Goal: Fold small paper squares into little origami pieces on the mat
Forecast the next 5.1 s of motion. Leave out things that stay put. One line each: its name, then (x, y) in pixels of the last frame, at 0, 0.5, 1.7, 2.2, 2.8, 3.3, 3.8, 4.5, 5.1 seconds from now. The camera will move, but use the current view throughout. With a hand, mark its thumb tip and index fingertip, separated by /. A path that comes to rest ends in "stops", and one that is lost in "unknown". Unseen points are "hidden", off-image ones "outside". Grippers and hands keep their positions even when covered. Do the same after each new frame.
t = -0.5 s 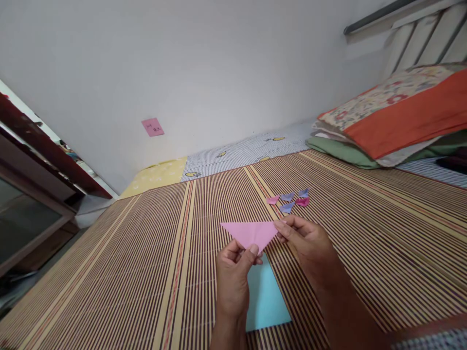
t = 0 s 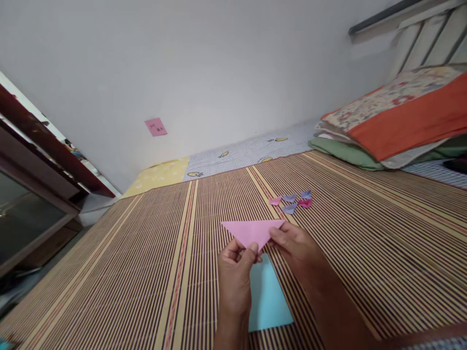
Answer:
pink origami paper: (254, 231) (258, 234) (247, 231) (241, 236) (236, 234) (238, 231) (235, 235) (248, 245) (257, 253)
left hand: (257, 241)/(256, 244) (265, 245)/(264, 251) (254, 240)/(253, 243) (244, 238)/(242, 241) (239, 235)/(235, 235) (245, 237)/(242, 237) (237, 235)/(235, 235) (248, 240)/(246, 246) (260, 245)/(255, 263)
right hand: (269, 224)/(262, 226) (257, 228)/(256, 235) (254, 232)/(263, 243) (248, 239)/(256, 251) (243, 254)/(249, 262) (243, 251)/(251, 261) (241, 255)/(247, 265) (264, 225)/(267, 235) (253, 241)/(256, 245)

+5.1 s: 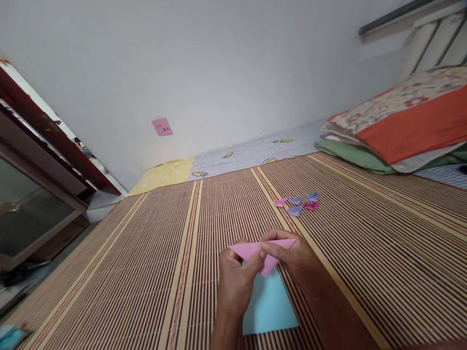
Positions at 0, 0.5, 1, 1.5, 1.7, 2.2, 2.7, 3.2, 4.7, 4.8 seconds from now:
pink origami paper: (264, 254) (267, 248) (249, 237) (257, 258) (254, 262) outside hidden hidden hidden hidden
left hand: (267, 247)/(262, 264) (238, 237)/(240, 246) (251, 240)/(251, 238) (251, 252)/(254, 251) (249, 259)/(250, 259) outside unknown
right hand: (261, 242)/(263, 246) (265, 233)/(269, 239) (269, 230)/(263, 229) (266, 235)/(264, 244) (274, 233)/(272, 246) outside unknown

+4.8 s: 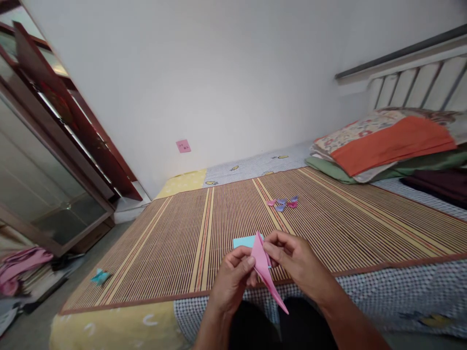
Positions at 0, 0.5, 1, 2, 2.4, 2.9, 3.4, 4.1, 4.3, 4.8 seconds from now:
pink origami paper: (264, 266) (267, 265) (268, 264) (269, 265) (269, 265) (267, 264) (265, 256) (262, 247) (263, 248) (276, 261)
left hand: (256, 257)/(259, 258) (260, 256)/(262, 257) (261, 256)/(262, 257) (262, 255)/(263, 258) (262, 256)/(263, 259) (258, 252)/(261, 254) (257, 248)/(260, 250) (255, 247)/(259, 248) (256, 247)/(260, 248) (268, 256)/(269, 259)
right hand: (260, 244)/(264, 255) (263, 241)/(266, 253) (267, 243)/(267, 249) (268, 243)/(268, 245) (267, 244)/(268, 249) (265, 246)/(268, 254) (265, 245)/(269, 255) (269, 253)/(268, 253) (271, 250)/(269, 250) (272, 248)/(274, 251)

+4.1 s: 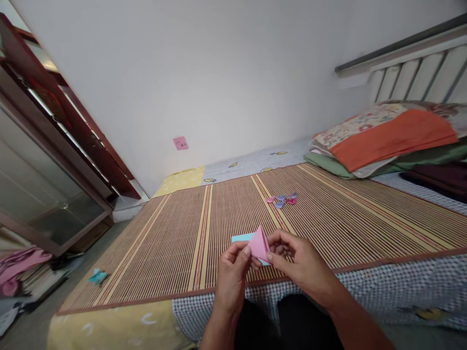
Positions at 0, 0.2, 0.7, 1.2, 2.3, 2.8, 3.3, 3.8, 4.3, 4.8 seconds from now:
pink origami paper: (259, 246) (260, 247) (274, 261) (265, 246) (253, 257) (255, 263) (259, 271) stops
left hand: (252, 246)/(256, 247) (253, 246)/(257, 247) (265, 255)/(267, 258) (257, 245)/(249, 230) (252, 251)/(251, 246) (252, 256)/(245, 240) (249, 256)/(246, 241) (249, 255)/(250, 242) (261, 257)/(256, 245) (262, 259)/(260, 248)
right hand: (267, 253)/(266, 252) (268, 249)/(266, 249) (269, 247)/(272, 250) (268, 243)/(267, 251) (264, 254)/(253, 250) (257, 259)/(254, 252) (264, 262)/(256, 251) (262, 263)/(256, 252) (267, 260)/(260, 252) (271, 260)/(261, 255)

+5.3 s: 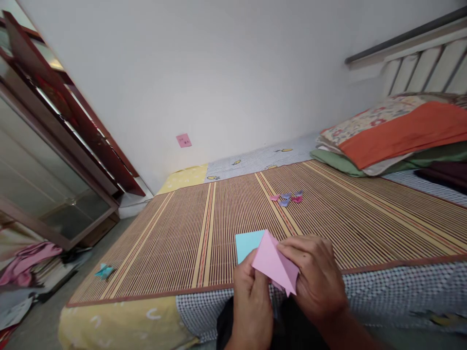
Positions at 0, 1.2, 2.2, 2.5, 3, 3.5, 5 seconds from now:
pink origami paper: (274, 262) (274, 274) (272, 286) (272, 284) (259, 261) (268, 263) (273, 255)
left hand: (270, 252)/(286, 253) (267, 253)/(278, 256) (260, 246)/(272, 253) (260, 249)/(271, 252) (246, 241)/(252, 242) (259, 251)/(258, 247) (256, 249)/(257, 250)
right hand: (285, 252)/(278, 250) (285, 261)/(270, 263) (280, 270)/(265, 271) (279, 269)/(266, 270) (278, 246)/(273, 237) (268, 251)/(265, 243) (272, 256)/(272, 263)

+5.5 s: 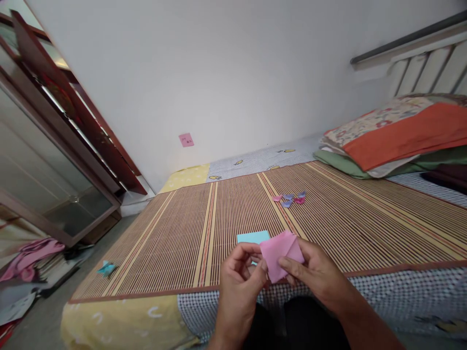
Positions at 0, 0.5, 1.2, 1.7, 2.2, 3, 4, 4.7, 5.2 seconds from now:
pink origami paper: (281, 256) (279, 254) (281, 259) (275, 262) (275, 259) (278, 265) (277, 267) (281, 260) (277, 264)
left hand: (273, 258)/(266, 256) (265, 254)/(267, 250) (269, 254)/(272, 260) (265, 252)/(261, 244) (263, 249)/(268, 243) (271, 250)/(281, 250) (277, 258)/(270, 265) (275, 257)/(273, 264) (288, 267)/(281, 261)
right hand: (274, 259)/(280, 261) (274, 258)/(273, 253) (274, 254)/(277, 260) (272, 250)/(267, 235) (278, 245)/(271, 235) (276, 244)/(276, 251) (273, 245)/(278, 258) (281, 237)/(284, 250) (276, 236)/(278, 251)

